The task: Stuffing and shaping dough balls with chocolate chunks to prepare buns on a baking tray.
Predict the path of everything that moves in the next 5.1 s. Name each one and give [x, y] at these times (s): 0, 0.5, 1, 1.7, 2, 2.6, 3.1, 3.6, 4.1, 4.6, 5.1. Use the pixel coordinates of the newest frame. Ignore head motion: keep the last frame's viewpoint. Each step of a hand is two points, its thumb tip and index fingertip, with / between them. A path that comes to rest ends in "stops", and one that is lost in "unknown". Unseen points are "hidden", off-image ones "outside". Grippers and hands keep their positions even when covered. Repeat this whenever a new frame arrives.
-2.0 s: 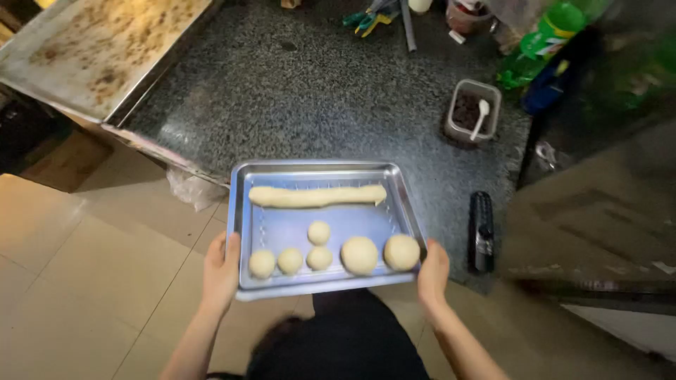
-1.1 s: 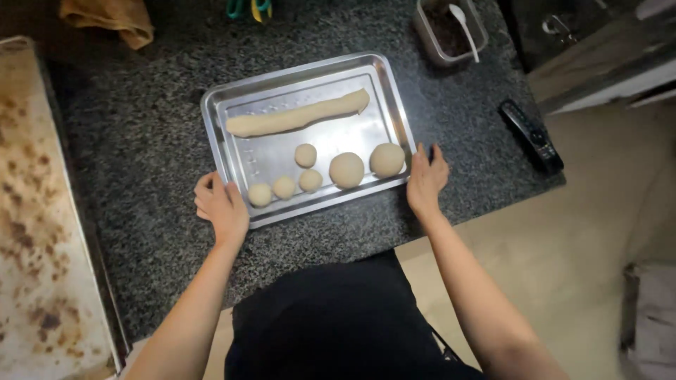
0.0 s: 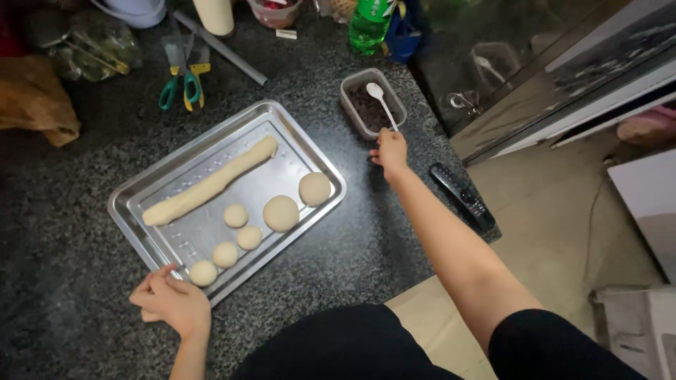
steel tray of dough: [228, 201] [247, 202] [242, 208] [249, 220] stops
plastic tub of chocolate chunks: [373, 103] [395, 195] [403, 259] [402, 267] [397, 262] [377, 284] stops
white plastic spoon: [383, 104] [407, 196] [422, 269] [418, 261] [412, 251] [410, 301] [396, 313] [349, 308] [349, 360] [381, 316] [362, 340]
left hand: [173, 282]/[173, 271] [178, 270]/[179, 261] [178, 290]/[181, 278] [320, 272]/[315, 257] [365, 247]/[364, 231] [357, 328]/[328, 288] [358, 328]/[328, 279] [361, 329]/[323, 265] stops
right hand: [382, 128]/[379, 136] [404, 227]/[399, 228] [425, 302]/[426, 300] [428, 258]/[428, 249] [406, 241]/[408, 234] [412, 283]/[417, 279] [397, 290]/[397, 279] [355, 286]/[348, 276] [364, 333]/[355, 321] [385, 292]/[383, 279] [371, 313]/[366, 301]

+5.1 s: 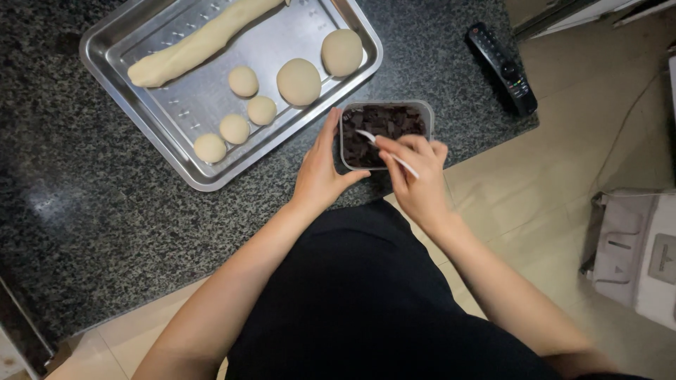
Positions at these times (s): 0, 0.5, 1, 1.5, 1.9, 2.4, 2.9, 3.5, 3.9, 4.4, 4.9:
white plastic spoon: [389, 153] [389, 162] [393, 165] [395, 159] [394, 133] [397, 134] [393, 134] [393, 131] [398, 131] [423, 117] [415, 133]
left hand: [368, 177]/[331, 106] [368, 175]/[334, 106] [368, 176]/[334, 108] [368, 177]/[334, 109] [369, 176]/[334, 107] [368, 179]/[335, 107] [369, 180]/[335, 106] [367, 168]/[332, 106] [368, 169]/[332, 108] [275, 144]/[274, 130] [219, 166]/[197, 145]
right hand: [382, 155]/[378, 142] [383, 163]/[378, 150] [387, 169]/[380, 159] [388, 166]/[380, 161] [385, 137]/[378, 138] [393, 138]/[386, 140] [389, 136]/[382, 139] [388, 132]/[382, 136] [393, 133]/[385, 135] [422, 116]/[411, 115] [413, 131]/[402, 130]

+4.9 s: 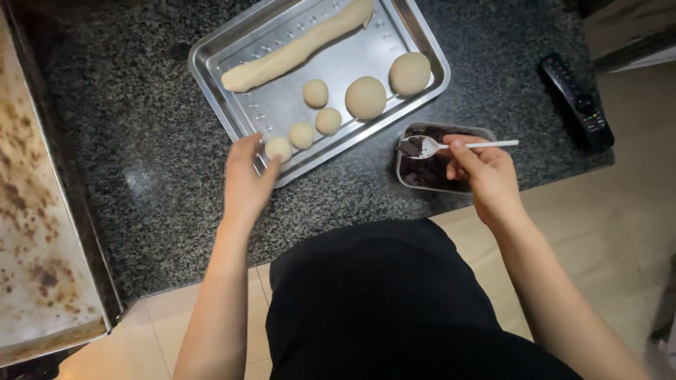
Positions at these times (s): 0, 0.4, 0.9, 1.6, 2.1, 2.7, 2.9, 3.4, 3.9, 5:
white plastic spoon: [457, 146] [457, 150] [453, 147] [452, 140] [443, 138] [457, 138] [460, 138] [460, 139] [462, 132] [454, 154]
small dough ball: [278, 150] [267, 138] hidden hidden [274, 143] [365, 161] [367, 158] [371, 154] [388, 137] [410, 114]
left hand: [272, 157]/[257, 136] [277, 147]/[263, 127] [262, 92]/[241, 67] [262, 97]/[230, 74] [277, 155]/[271, 142] [356, 177]/[368, 162] [360, 168]/[362, 153] [377, 169]/[367, 155] [383, 144]/[395, 143] [405, 142]/[389, 105]
right hand: [455, 144]/[445, 142] [455, 147]/[445, 145] [452, 145]/[442, 143] [452, 137]/[441, 135] [442, 135]/[430, 133] [458, 134]/[445, 133] [463, 133]/[449, 133] [464, 135]/[448, 133] [467, 129]/[450, 124] [446, 148]/[447, 134]

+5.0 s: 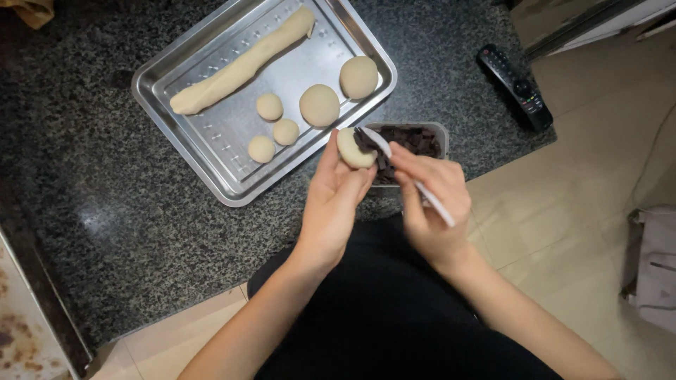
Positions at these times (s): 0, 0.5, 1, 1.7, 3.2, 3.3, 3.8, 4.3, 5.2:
white plastic spoon: [408, 174] [380, 183] [427, 164] [424, 166] [399, 183] [403, 183] [418, 172] [417, 169] [393, 160]
small dough ball: [356, 148] [345, 146] [352, 151] [353, 153] [335, 151] [332, 151] [348, 151] [350, 154] [344, 178]
left hand: [360, 166]/[342, 128] [345, 155]/[328, 122] [351, 160]/[344, 124] [339, 155]/[349, 129] [353, 156]/[324, 124] [350, 155]/[323, 124] [346, 159]/[344, 125] [343, 160]/[348, 130] [328, 181]/[345, 151]
right hand: [400, 169]/[398, 157] [373, 189]/[367, 175] [420, 163]/[411, 146] [415, 166]/[407, 146] [386, 182]/[382, 167] [391, 181]/[387, 166] [409, 172]/[404, 155] [415, 168]/[411, 154] [370, 194]/[369, 158]

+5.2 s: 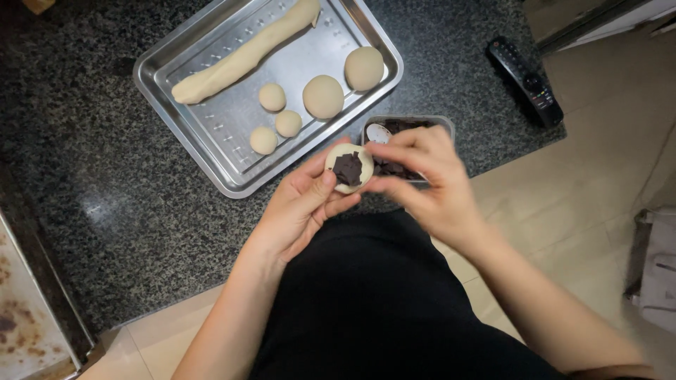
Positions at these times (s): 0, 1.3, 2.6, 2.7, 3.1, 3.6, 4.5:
left hand: [332, 171]/[351, 140] [347, 180]/[356, 152] [342, 169]/[350, 153] [341, 169]/[351, 154] [339, 167]/[352, 156] [327, 160]/[348, 150] [345, 170]/[351, 147]
right hand: [375, 185]/[375, 148] [354, 192]/[357, 165] [443, 145]/[444, 134] [442, 145]/[445, 134] [425, 143]/[433, 130] [405, 141]/[411, 135] [369, 176]/[377, 170]

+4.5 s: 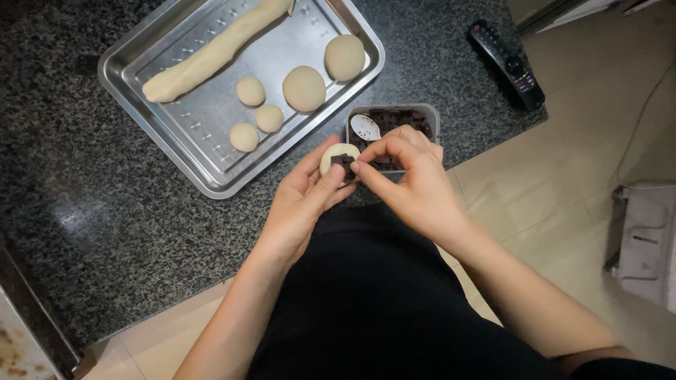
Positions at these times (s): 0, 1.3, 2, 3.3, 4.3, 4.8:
small dough ball: [340, 164] [344, 183] [348, 192] [340, 185] [338, 174] [335, 183]
left hand: [332, 164]/[338, 140] [336, 183]/[348, 152] [351, 190]/[358, 164] [329, 192]/[323, 141] [336, 173]/[338, 145] [332, 179]/[335, 152]
right hand: [357, 169]/[365, 163] [362, 206]/[348, 164] [361, 209]/[363, 196] [351, 193]/[363, 185] [343, 198]/[346, 155] [344, 191]/[349, 180]

